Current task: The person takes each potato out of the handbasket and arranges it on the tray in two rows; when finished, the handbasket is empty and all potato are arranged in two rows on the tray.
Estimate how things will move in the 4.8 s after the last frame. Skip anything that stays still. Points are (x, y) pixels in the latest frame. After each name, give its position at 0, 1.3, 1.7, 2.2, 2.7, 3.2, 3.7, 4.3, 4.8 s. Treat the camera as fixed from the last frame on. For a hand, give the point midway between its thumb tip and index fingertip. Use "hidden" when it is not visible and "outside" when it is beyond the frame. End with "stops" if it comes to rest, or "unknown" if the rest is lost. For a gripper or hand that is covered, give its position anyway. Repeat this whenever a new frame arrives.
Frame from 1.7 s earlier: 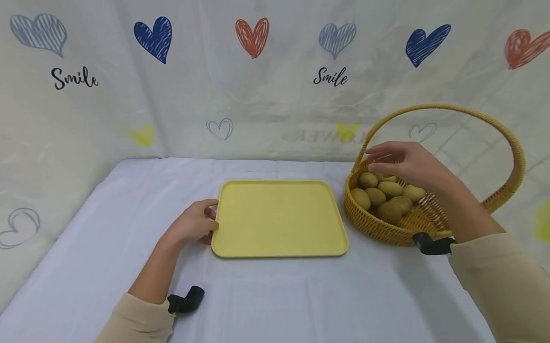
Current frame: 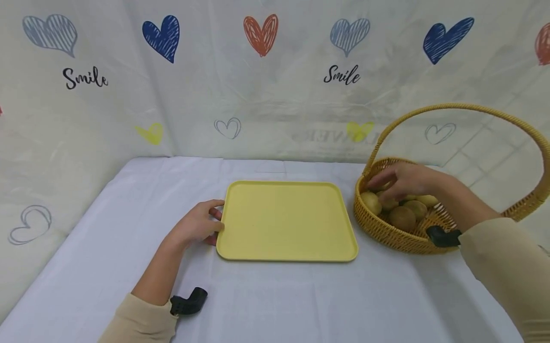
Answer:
pale yellow potato: (370, 202) (371, 203) (372, 199) (377, 194) (377, 183) (359, 179) (336, 173) (308, 174) (285, 178)
right hand: (381, 194) (377, 205) (376, 201) (384, 192) (384, 182) (368, 176) (345, 172) (316, 171) (293, 176)

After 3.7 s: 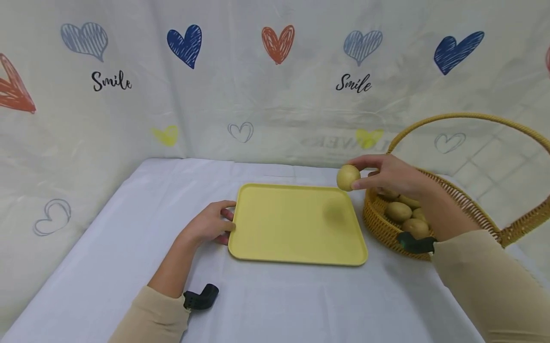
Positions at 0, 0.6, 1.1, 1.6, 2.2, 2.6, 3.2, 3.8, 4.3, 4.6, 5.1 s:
pale yellow potato: (348, 177) (320, 178) (298, 180) (280, 184) (263, 194) (260, 197) stops
right hand: (356, 176) (328, 175) (305, 179) (286, 184) (268, 194) (265, 195) (269, 192) (277, 178) (290, 168) (299, 165) (318, 159)

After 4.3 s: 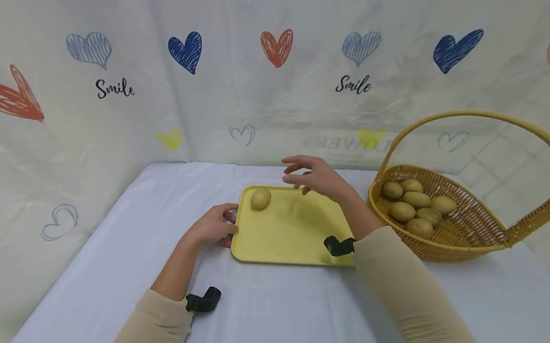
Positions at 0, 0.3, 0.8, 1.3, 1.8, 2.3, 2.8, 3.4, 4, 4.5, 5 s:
right hand: (291, 170) (300, 167) (318, 160) (335, 154) (361, 150) (384, 157) (402, 163) (410, 176) (412, 199) (407, 206) (405, 209)

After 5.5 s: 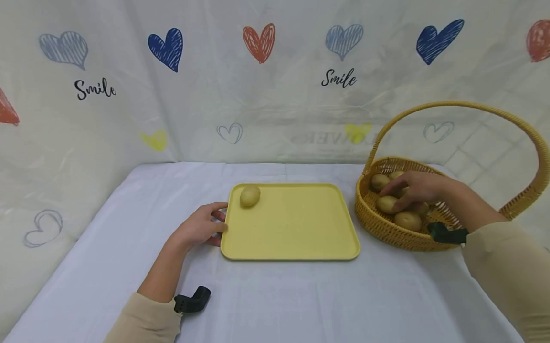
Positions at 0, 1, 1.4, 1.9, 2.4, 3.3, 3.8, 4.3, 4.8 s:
yellow-brown potato: (388, 204) (382, 190) (383, 184) (381, 178) (368, 175) (342, 172) (323, 172) (309, 175) (288, 182)
right hand: (393, 203) (389, 188) (392, 181) (391, 173) (377, 171) (351, 170) (333, 169) (317, 172) (296, 179)

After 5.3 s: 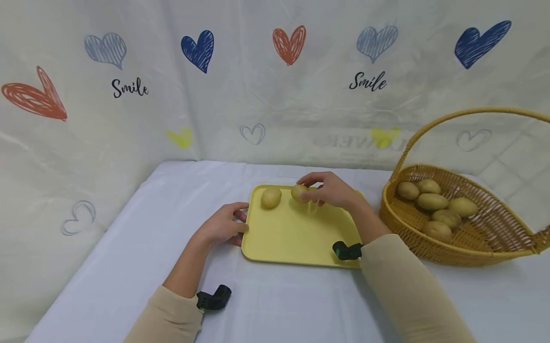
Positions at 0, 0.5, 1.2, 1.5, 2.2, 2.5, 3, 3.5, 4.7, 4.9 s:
right hand: (306, 191) (300, 195) (302, 194) (304, 192) (318, 187) (330, 181) (350, 179) (383, 174) (435, 199) (439, 205)

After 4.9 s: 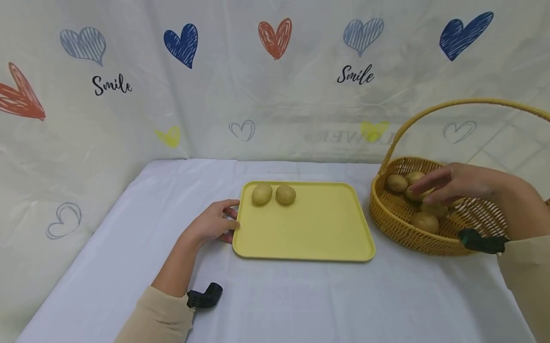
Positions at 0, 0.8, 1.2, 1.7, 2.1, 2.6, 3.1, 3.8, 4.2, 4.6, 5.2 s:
larger brownish potato: (425, 223) (425, 223) (423, 222) (422, 221) (420, 217) (416, 207) (410, 199) (385, 188) (377, 188) (367, 187) (354, 189)
right hand: (426, 197) (428, 220) (428, 221) (429, 221) (426, 214) (424, 203) (419, 194) (395, 183) (386, 183) (378, 182) (364, 184)

